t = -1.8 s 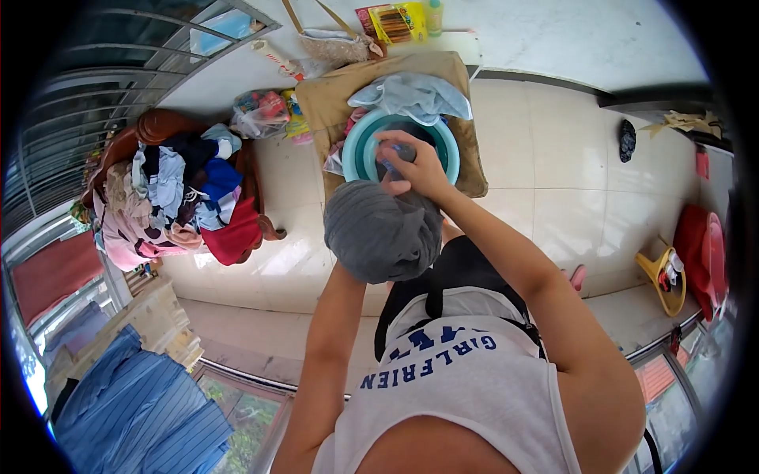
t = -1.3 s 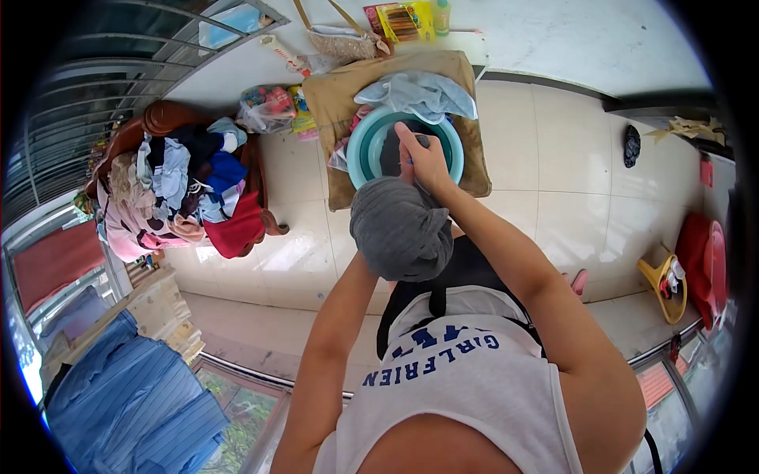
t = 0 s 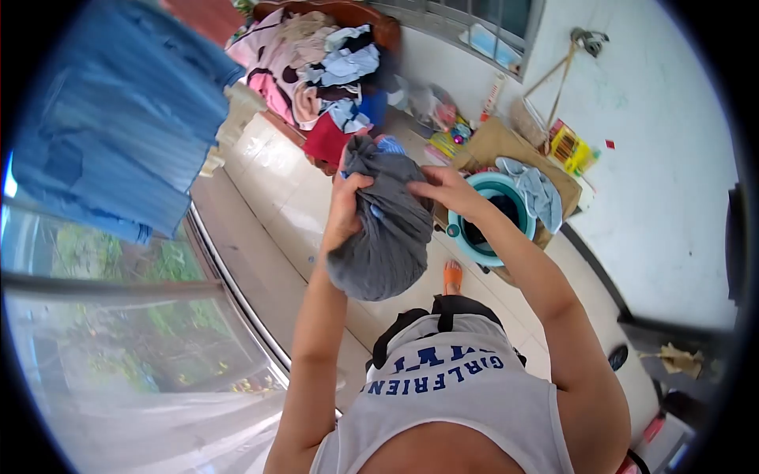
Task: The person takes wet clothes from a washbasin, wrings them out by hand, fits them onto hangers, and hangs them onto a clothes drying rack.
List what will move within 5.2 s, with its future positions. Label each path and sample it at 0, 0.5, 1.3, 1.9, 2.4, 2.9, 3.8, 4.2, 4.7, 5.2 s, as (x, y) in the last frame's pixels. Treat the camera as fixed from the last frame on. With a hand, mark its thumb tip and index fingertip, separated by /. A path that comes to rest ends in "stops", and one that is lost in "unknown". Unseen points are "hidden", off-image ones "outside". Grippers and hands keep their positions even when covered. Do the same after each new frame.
gray cardigan with blue striped collar: (382, 223) (309, 225) (299, 280) (285, 286) (306, 273) (307, 271) (305, 283) (285, 286) (300, 278) (319, 288)
left hand: (367, 180)/(367, 134) (236, 227)/(224, 193) (270, 271)/(271, 249) (277, 230)/(290, 216) (206, 243)/(216, 214) (262, 265)/(266, 264) (254, 218)/(247, 209) (222, 237)/(221, 231) (250, 263)/(237, 267) (265, 242)/(273, 229)
right hand: (409, 189)/(406, 187) (353, 122)/(355, 131) (175, 94)/(179, 115) (102, 246)/(117, 253) (343, 272)/(321, 240) (277, 188)/(273, 188) (312, 262)/(314, 242) (309, 282)/(313, 270) (245, 199)/(245, 208) (301, 268)/(286, 231)

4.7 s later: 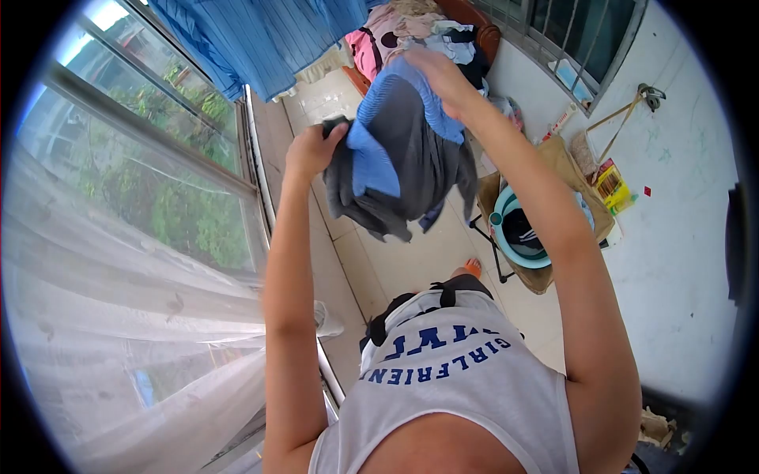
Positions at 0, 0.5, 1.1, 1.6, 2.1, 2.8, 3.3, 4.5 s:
gray cardigan with blue striped collar: (397, 154) (416, 166) (407, 175) (426, 198) (405, 181) (404, 173) (421, 174) (387, 190)
left hand: (347, 130)/(324, 137) (391, 102)/(399, 98) (398, 121)/(403, 125) (429, 170)/(432, 162) (378, 146)/(384, 145) (402, 165)/(398, 146) (425, 182)/(426, 178) (301, 134)/(307, 138)
right hand: (408, 53)/(398, 62) (413, 136)/(407, 108) (424, 135)/(422, 122) (392, 147)/(389, 148) (378, 159)/(371, 146) (360, 133)/(357, 120) (375, 142)/(372, 124) (563, 157)/(557, 139)

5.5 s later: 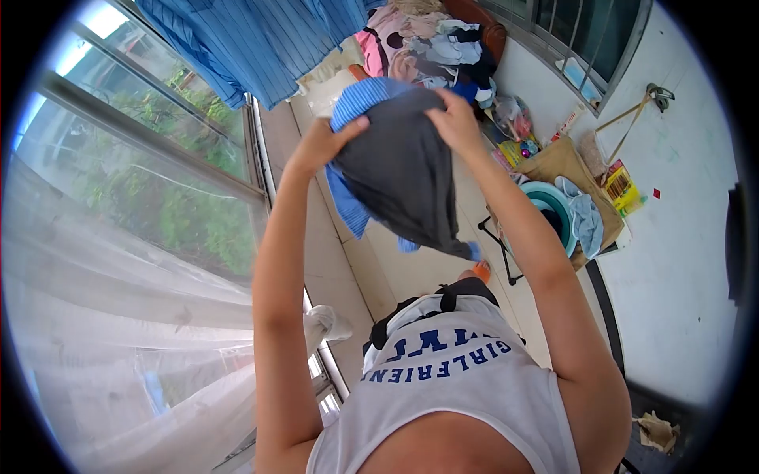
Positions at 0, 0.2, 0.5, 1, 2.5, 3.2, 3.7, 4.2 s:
gray cardigan with blue striped collar: (397, 166) (417, 170) (418, 158) (405, 172) (417, 197) (416, 201) (429, 202) (413, 177)
left hand: (369, 123)/(360, 126) (380, 174)/(365, 169) (385, 150)/(387, 154) (420, 134)/(425, 127) (433, 185)/(431, 170) (419, 172)/(383, 154) (407, 164)/(402, 154) (330, 131)/(339, 129)
right hand: (424, 108)/(422, 95) (411, 86)/(403, 68) (433, 77)/(436, 66) (404, 174)/(397, 175) (380, 175)/(378, 171) (374, 175)/(373, 165) (394, 171)/(394, 161) (622, 145)/(623, 141)

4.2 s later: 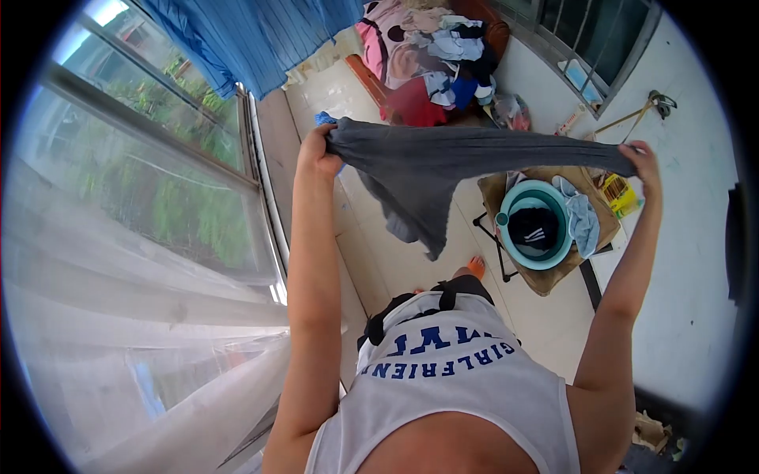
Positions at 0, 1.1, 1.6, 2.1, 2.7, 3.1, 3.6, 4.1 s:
gray cardigan with blue striped collar: (417, 172) (406, 140) (392, 53) (375, 69) outside outside outside outside
left hand: (334, 122)/(343, 120) (364, 144)/(362, 151) (339, 43)/(335, 51) (301, 36)/(287, 26) outside unknown
right hand: (624, 149)/(625, 145) (400, 55)/(388, 44) (438, 9)/outside (366, 9)/(361, 7) outside unknown

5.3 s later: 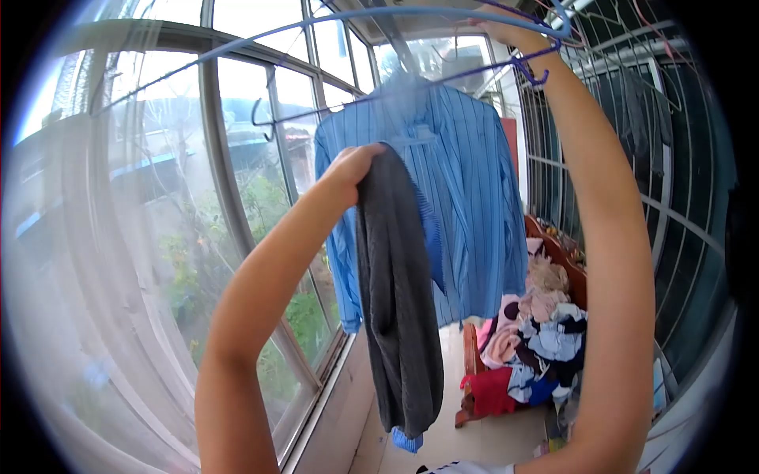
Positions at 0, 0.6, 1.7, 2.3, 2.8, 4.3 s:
gray cardigan with blue striped collar: (400, 290) (408, 350) (422, 368) (431, 369) (439, 365) (440, 368)
pink wire hanger: (472, 41) (536, 265) (463, 313) (427, 346) (426, 314) (443, 314)
left hand: (382, 148)/(388, 162) (407, 265)/(406, 276) (426, 285)/(428, 293) (396, 307)/(398, 312) (400, 287)/(400, 291) (419, 313)/(417, 318)
right hand: (475, 33)/(474, 24) (563, 265)/(553, 266) (467, 389)/(472, 365) (510, 328)/(494, 335) (473, 335)/(477, 331) (476, 296)/(474, 294)

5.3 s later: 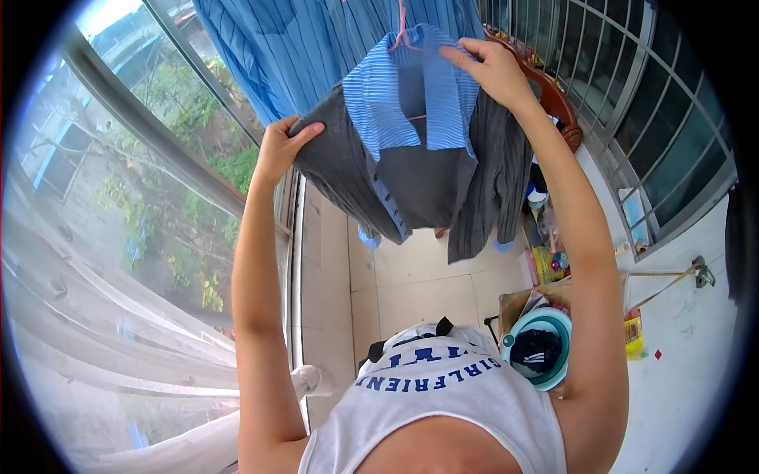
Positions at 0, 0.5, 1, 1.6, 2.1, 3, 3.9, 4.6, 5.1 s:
gray cardigan with blue striped collar: (415, 154) (404, 136) (347, 37) outside outside outside (312, 15) (337, 30) (325, 10)
pink wire hanger: (407, 77) (374, 47) outside hidden hidden outside stops
left hand: (321, 125)/(317, 130) (327, 65)/(310, 78) (243, 40)/(228, 52) outside unknown
right hand: (445, 54)/(458, 62) (423, 35)/(431, 28) outside unknown

